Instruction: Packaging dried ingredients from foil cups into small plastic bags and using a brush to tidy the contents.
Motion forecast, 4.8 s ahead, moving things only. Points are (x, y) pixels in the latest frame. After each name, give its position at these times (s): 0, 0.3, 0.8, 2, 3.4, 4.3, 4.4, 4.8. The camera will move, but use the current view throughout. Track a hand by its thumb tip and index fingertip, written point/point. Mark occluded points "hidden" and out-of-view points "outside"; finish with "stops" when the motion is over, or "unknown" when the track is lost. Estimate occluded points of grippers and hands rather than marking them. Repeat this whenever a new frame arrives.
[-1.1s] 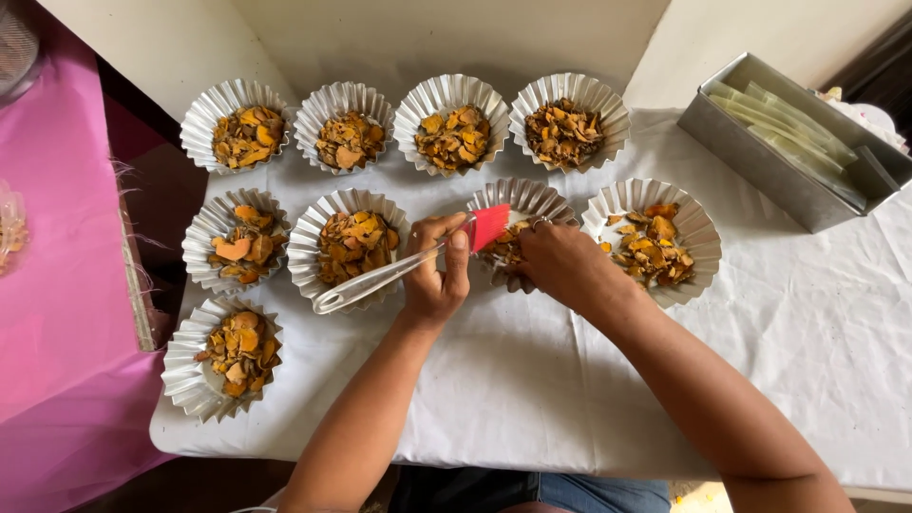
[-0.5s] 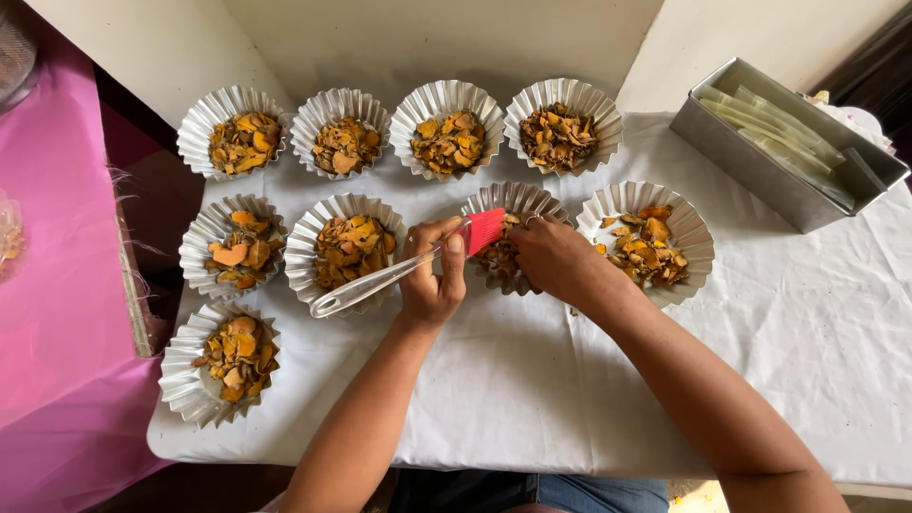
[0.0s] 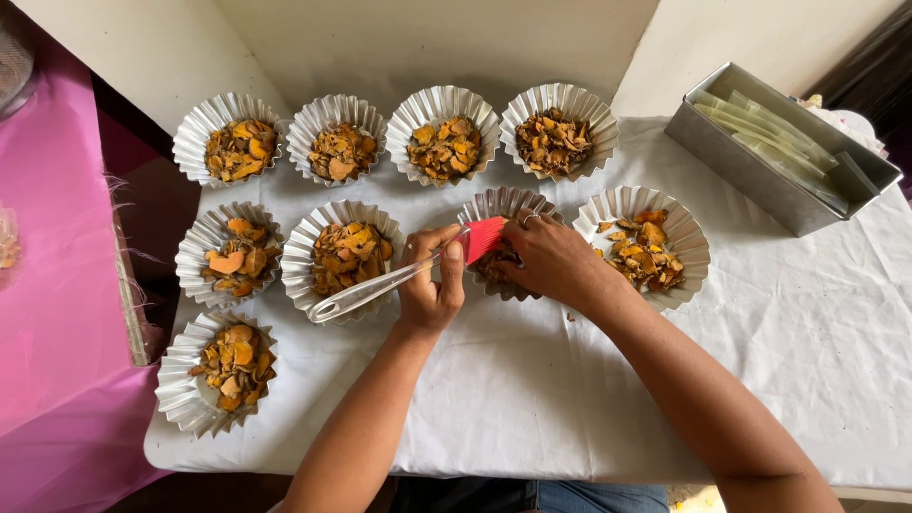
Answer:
left hand: (453, 243)/(456, 226) (454, 241)/(457, 224) (441, 244)/(447, 230) (439, 238)/(439, 218) (460, 246)/(460, 227) (458, 245)/(459, 227) (458, 245)/(459, 227) (466, 248)/(468, 233)
right hand: (505, 260)/(509, 236) (509, 246)/(511, 239) (506, 227)/(506, 220) (501, 268)/(491, 248) (616, 228)/(610, 228) (528, 251)/(522, 246) (520, 251)/(520, 245) (517, 231)/(512, 222)

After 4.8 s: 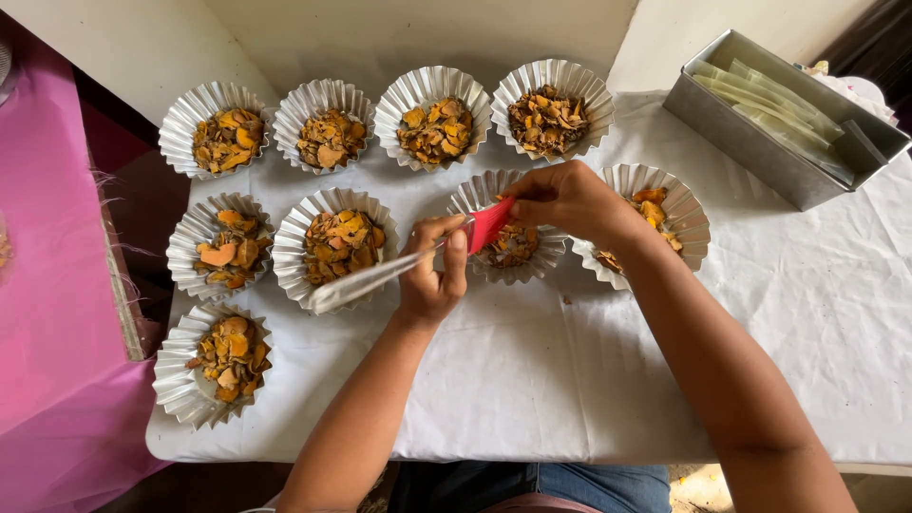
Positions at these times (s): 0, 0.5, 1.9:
left hand: (456, 233)/(458, 218) (445, 233)/(449, 217) (435, 226)/(438, 207)
right hand: (508, 214)/(504, 205) (520, 212)/(519, 202) (499, 236)/(504, 233)

